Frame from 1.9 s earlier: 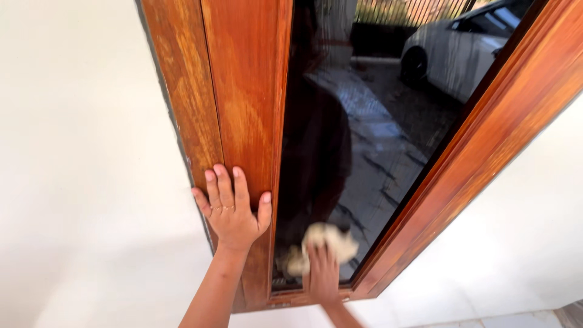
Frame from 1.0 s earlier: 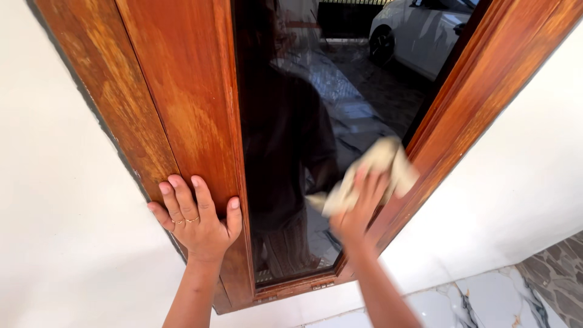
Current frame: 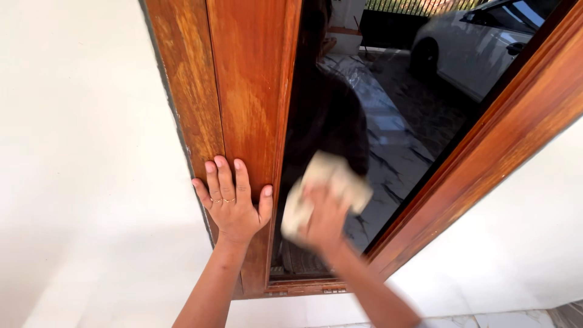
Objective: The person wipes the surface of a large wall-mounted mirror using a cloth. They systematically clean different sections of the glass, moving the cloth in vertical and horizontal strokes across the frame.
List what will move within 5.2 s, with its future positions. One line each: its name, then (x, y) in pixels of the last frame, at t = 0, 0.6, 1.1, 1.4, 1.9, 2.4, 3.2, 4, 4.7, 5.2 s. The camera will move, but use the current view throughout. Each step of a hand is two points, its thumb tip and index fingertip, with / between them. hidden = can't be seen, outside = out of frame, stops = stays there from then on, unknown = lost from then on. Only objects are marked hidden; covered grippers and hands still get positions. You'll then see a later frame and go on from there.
pale yellow cleaning cloth: (323, 190) (317, 162) (296, 222) (300, 280) (440, 82) (330, 260) (419, 142) (359, 119) (290, 276) (398, 124)
right hand: (295, 216)/(306, 190) (297, 182)/(300, 145) (283, 235)/(290, 211) (301, 289)/(299, 271) (427, 101)/(475, 63) (322, 272)/(325, 264) (384, 172)/(406, 151) (347, 133)/(374, 104) (294, 291)/(292, 283) (408, 135)/(436, 111)

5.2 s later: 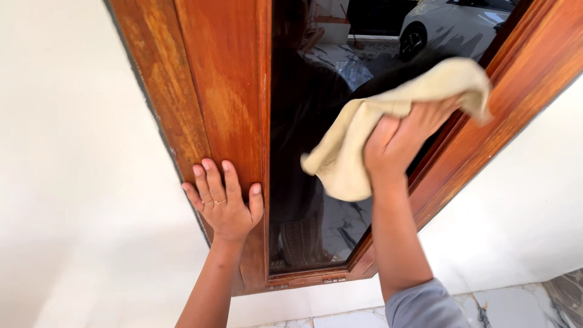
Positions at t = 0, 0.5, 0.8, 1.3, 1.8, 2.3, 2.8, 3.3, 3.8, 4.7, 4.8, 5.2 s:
pale yellow cleaning cloth: (383, 111) (336, 267) (365, 188) (340, 174) (306, 167) (301, 172) (315, 229) (327, 244) (337, 257) (288, 228) (288, 242) (304, 272)
right hand: (393, 122)/(420, 96) (329, 275)/(336, 265) (358, 193)/(373, 177) (319, 202)/(321, 185) (291, 186)/(296, 178) (278, 200)/(284, 186) (306, 239)/(310, 227) unknown

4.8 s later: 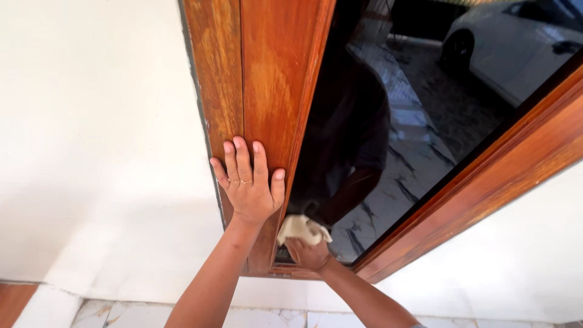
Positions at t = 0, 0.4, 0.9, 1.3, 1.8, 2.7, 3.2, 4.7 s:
pale yellow cleaning cloth: (302, 231) (312, 263) (425, 153) (349, 249) (436, 104) (333, 176) (304, 238) (313, 181)
right hand: (290, 244)/(288, 237) (312, 272)/(306, 271) (414, 161)/(446, 146) (338, 249)/(358, 241) (393, 140)/(411, 116) (329, 183)/(349, 161) (297, 244)/(299, 228) (304, 197)/(315, 176)

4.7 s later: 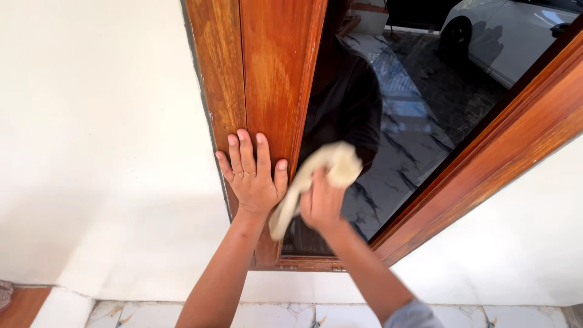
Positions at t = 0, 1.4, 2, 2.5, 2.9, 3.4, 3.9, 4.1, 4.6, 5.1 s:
pale yellow cleaning cloth: (316, 173) (463, 92) (355, 235) (369, 113) (311, 255) (407, 120) (349, 241) (360, 239) (444, 120) (330, 239)
left hand: (280, 159)/(258, 133) (283, 159)/(259, 132) (284, 164)/(262, 138) (281, 160)/(262, 134) (272, 244)/(260, 219) (245, 296)/(225, 279) (297, 275)/(287, 250) (293, 284)/(281, 261) (280, 287)/(267, 265) (282, 291)/(271, 268)
right hand: (308, 189)/(318, 168) (441, 109)/(480, 88) (349, 239)/(355, 226) (332, 144)/(341, 132) (310, 268)/(307, 253) (391, 133)/(425, 112) (339, 250)/(343, 236) (355, 240)/(363, 228) (412, 139)/(438, 123) (326, 247)/(325, 236)

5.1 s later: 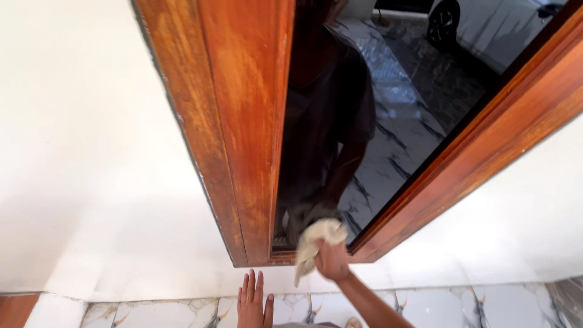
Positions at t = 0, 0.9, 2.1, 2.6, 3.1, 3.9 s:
pale yellow cleaning cloth: (318, 240) (292, 246) (333, 164) (348, 93) (353, 189) (357, 212)
left hand: (270, 294)/(259, 270) (278, 295)/(263, 269) (351, 170)/(352, 144) (363, 124)/(356, 67) (375, 197)/(385, 180) (358, 226)/(393, 213)
right hand: (314, 249)/(313, 236) (286, 264)/(284, 254) (407, 267)/(393, 247) (392, 265)/(379, 250) (454, 259)/(454, 244) (450, 200)/(490, 190)

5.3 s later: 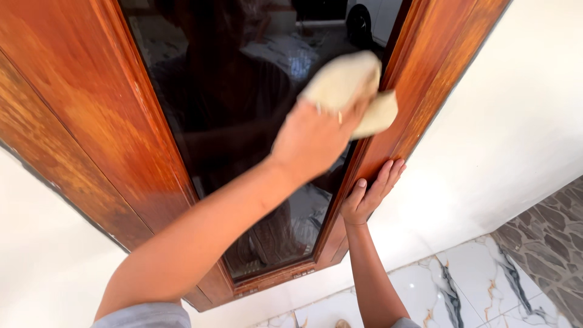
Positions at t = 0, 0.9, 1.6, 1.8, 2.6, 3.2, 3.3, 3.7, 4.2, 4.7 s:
pale yellow cleaning cloth: (351, 91) (303, 184) (306, 249) (292, 262) (255, 209) (274, 292) (274, 285) (265, 238) (238, 240) (254, 258)
left hand: (333, 132)/(357, 98) (303, 201)/(318, 177) (300, 258)/(321, 251) (288, 272)/(307, 262) (263, 216)/(256, 201) (262, 280)/(269, 279) (260, 274)/(273, 272) (204, 294)/(230, 278) outside/(193, 313) outside
right hand: (366, 181)/(391, 163) (367, 178)/(389, 159) (365, 177)/(386, 160) (365, 177)/(386, 158) (367, 176)/(389, 160) (360, 195)/(379, 177) (309, 249)/(321, 217) (272, 252)/(270, 226) (227, 262)/(225, 248) (262, 267)/(252, 253)

